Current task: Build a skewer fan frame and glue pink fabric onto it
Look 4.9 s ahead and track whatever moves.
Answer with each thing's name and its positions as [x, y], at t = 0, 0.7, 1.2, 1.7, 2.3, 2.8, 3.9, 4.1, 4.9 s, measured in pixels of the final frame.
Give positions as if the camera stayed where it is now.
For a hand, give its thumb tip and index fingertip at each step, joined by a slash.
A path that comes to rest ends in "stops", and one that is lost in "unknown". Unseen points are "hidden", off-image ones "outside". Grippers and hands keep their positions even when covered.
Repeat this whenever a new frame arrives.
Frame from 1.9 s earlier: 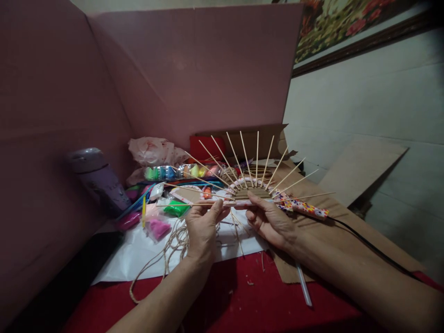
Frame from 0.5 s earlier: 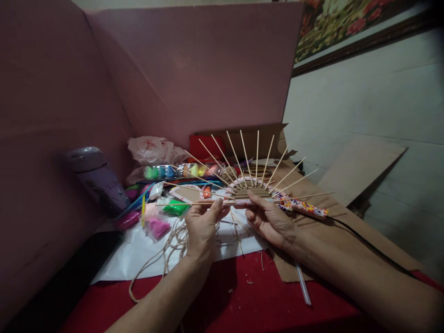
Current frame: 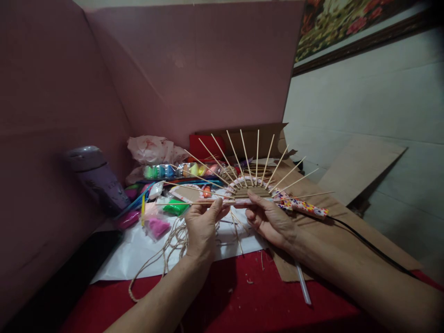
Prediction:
cardboard half-circle fan frame with radiating skewers: [248, 186] [248, 186] [251, 185] [251, 185] [247, 187] [243, 193] [250, 183] [247, 185] [252, 166]
left hand: [223, 199]/[219, 201] [221, 198]/[218, 199] [224, 200]/[221, 199] [224, 202]/[222, 199] [222, 200]/[225, 197] [223, 196]/[230, 190] [236, 206]/[237, 200] [239, 207]/[241, 204] [261, 241]/[253, 247]
right hand: [250, 193]/[249, 199] [250, 193]/[246, 199] [251, 193]/[249, 196] [252, 192]/[250, 195] [250, 193]/[247, 201] [247, 197]/[245, 210] [254, 191]/[247, 197] [253, 191]/[243, 202] [256, 172]/[250, 182]

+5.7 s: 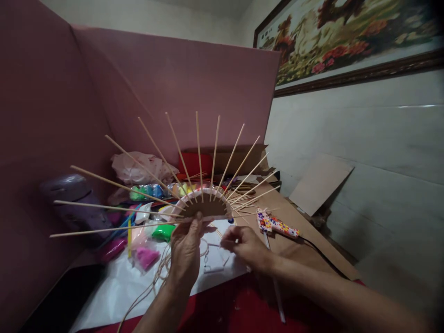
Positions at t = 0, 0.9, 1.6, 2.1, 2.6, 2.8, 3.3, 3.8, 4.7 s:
cardboard half-circle fan frame with radiating skewers: [203, 201] [181, 203] [182, 208] [200, 214] [197, 220] [199, 219] stops
single bamboo skewer: [223, 237] [221, 233] [235, 240] [248, 231] [217, 225] [208, 229] [214, 241] [202, 235] [204, 233]
left hand: [201, 216]/[203, 215] [188, 217]/[185, 211] [188, 218]/[187, 216] [204, 225]/[207, 222] [208, 227]/[210, 229] stops
right hand: [222, 242]/[223, 245] [228, 235]/[226, 235] [234, 248]/[229, 240] [233, 238]/[231, 236] [221, 232]/[205, 224] [222, 236]/[210, 227] [231, 248]/[215, 241] [216, 242]/[209, 240] [217, 241]/[206, 241]

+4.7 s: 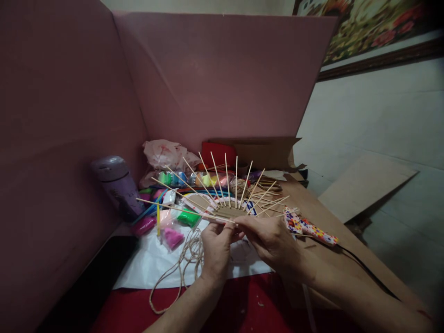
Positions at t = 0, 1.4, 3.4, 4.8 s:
cardboard half-circle fan frame with radiating skewers: [228, 209] [234, 199] [214, 187] [267, 201]
left hand: [235, 219]/[237, 220] [243, 223]/[241, 213] [215, 207]/[214, 203] [235, 215]/[235, 210]
right hand: [246, 233]/[233, 231] [247, 207]/[254, 225] [258, 216]/[256, 228] [270, 206]/[263, 218]

